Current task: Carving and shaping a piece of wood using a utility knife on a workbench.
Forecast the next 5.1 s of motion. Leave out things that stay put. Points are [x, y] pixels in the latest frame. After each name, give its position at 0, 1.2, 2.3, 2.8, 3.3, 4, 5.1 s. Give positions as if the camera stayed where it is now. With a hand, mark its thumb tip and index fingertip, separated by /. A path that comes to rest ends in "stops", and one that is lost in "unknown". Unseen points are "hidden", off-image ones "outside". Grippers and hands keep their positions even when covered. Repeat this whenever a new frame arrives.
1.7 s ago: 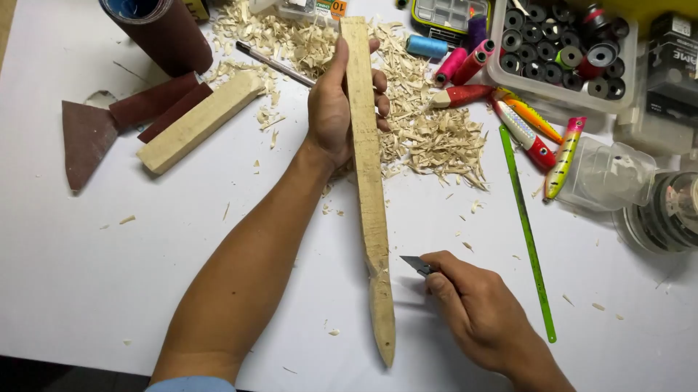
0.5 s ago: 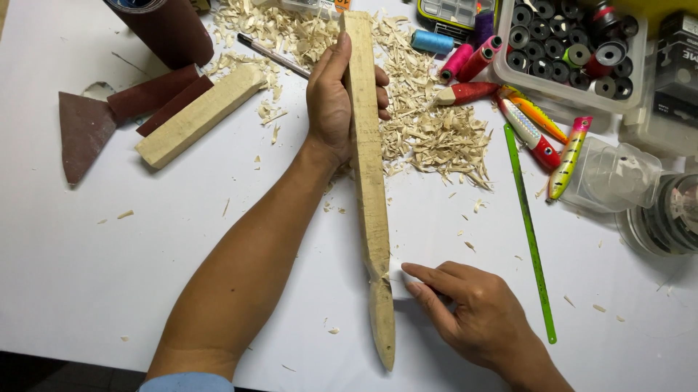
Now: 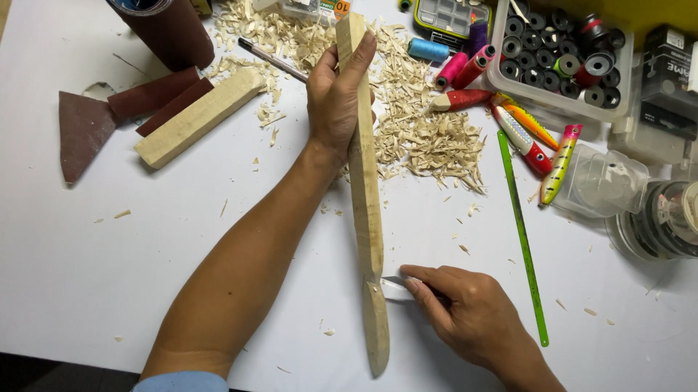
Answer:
red utility knife: [436, 296] [415, 283] [417, 280] [428, 288] [438, 294] [438, 290] [439, 287]
left hand: [371, 39]/[371, 37] [386, 66]/[361, 56] [387, 67]/[358, 53] [388, 69]/[367, 54] [382, 76]/[368, 60] [380, 80]/[369, 65] [380, 81]/[369, 66]
right hand: [411, 286]/[402, 275] [403, 277]/[422, 301] [405, 272]/[424, 296] [408, 274]/[436, 301] [395, 280]/[424, 301] [395, 275]/[425, 296] [394, 276]/[427, 294]

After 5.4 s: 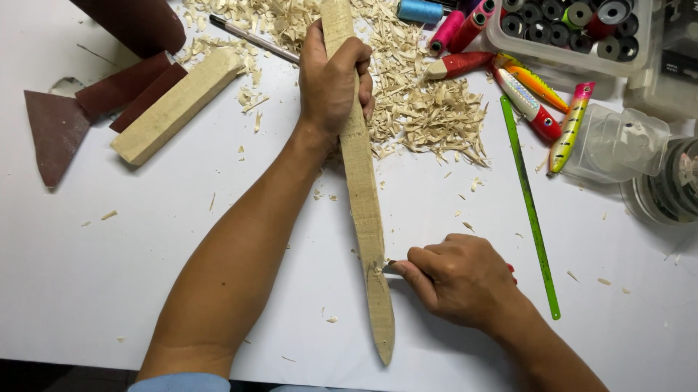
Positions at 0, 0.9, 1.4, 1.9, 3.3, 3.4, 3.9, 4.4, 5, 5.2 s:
left hand: [365, 49]/[351, 39] [358, 50]/[348, 41] [356, 52]/[352, 49] [354, 53]/[348, 51] stops
right hand: [400, 264]/[429, 280] [414, 265]/[450, 278] [409, 259]/[421, 262] [402, 262]/[416, 265] [406, 261]/[418, 266] [405, 261]/[421, 270] [408, 272]/[422, 278] [408, 259]/[418, 264] [409, 268]/[421, 276] [411, 271]/[423, 279]

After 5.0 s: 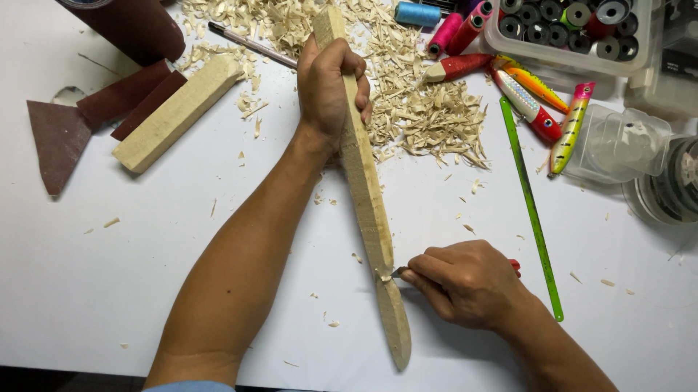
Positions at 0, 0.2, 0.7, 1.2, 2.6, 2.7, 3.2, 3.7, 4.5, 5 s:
long carved wooden stick: [365, 187] [364, 188] [365, 189] [363, 189] [360, 189] [361, 189] [361, 193] [362, 194] [362, 210] [362, 210]
right hand: [409, 273]/[421, 281] [412, 276]/[424, 284] [405, 264]/[418, 268] [404, 263]/[418, 268] [405, 267]/[424, 273] [404, 266]/[419, 271] [398, 265]/[415, 270] [396, 265]/[415, 270] [393, 272]/[408, 275] [390, 280]/[409, 286]

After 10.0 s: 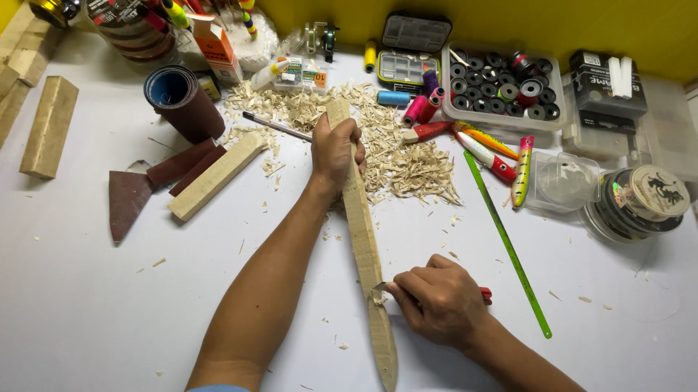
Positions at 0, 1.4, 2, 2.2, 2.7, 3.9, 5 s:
red utility knife: [433, 292] [435, 333] [436, 311] [434, 308] [417, 310] [428, 310] [408, 319]
right hand: [386, 286]/[402, 293] [412, 348]/[402, 301] [397, 316]/[393, 276] [390, 313]/[389, 273] [397, 317]/[390, 282] [385, 320]/[379, 292] [386, 318]/[378, 311]

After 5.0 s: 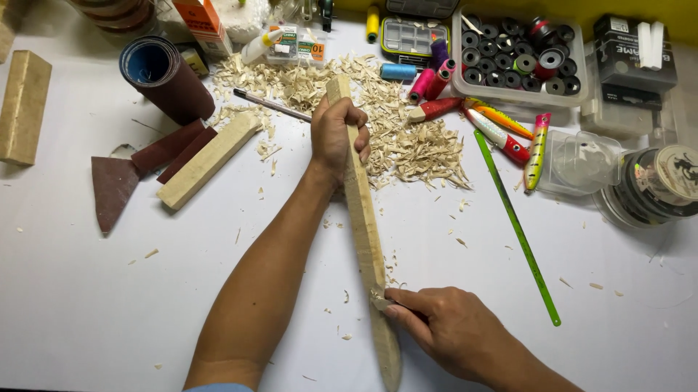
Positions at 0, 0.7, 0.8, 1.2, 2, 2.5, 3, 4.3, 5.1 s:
long carved wooden stick: [365, 234] [353, 231] [362, 225] [357, 194] [386, 193] [376, 235] [363, 231] [341, 237] [353, 249]
red utility knife: [412, 310] [462, 280] [465, 276] [496, 292] [528, 270] [546, 273] [515, 271] [528, 288] [546, 288]
left hand: [356, 115]/[348, 110] [319, 93]/[322, 82] [313, 91]/[310, 99] [263, 101]/[240, 99] [358, 100]/[349, 33] [444, 264]/[447, 265] [415, 247]/[430, 233] [376, 225]/[388, 223] [357, 234]/[360, 259]
right hand: [390, 311]/[382, 301] [451, 284]/[453, 250] [451, 281]/[453, 248] [470, 266]/[442, 207] [508, 254]/[530, 185] [526, 255]/[550, 183] [489, 255]/[511, 192] [479, 295]/[510, 218] [487, 288]/[526, 222]

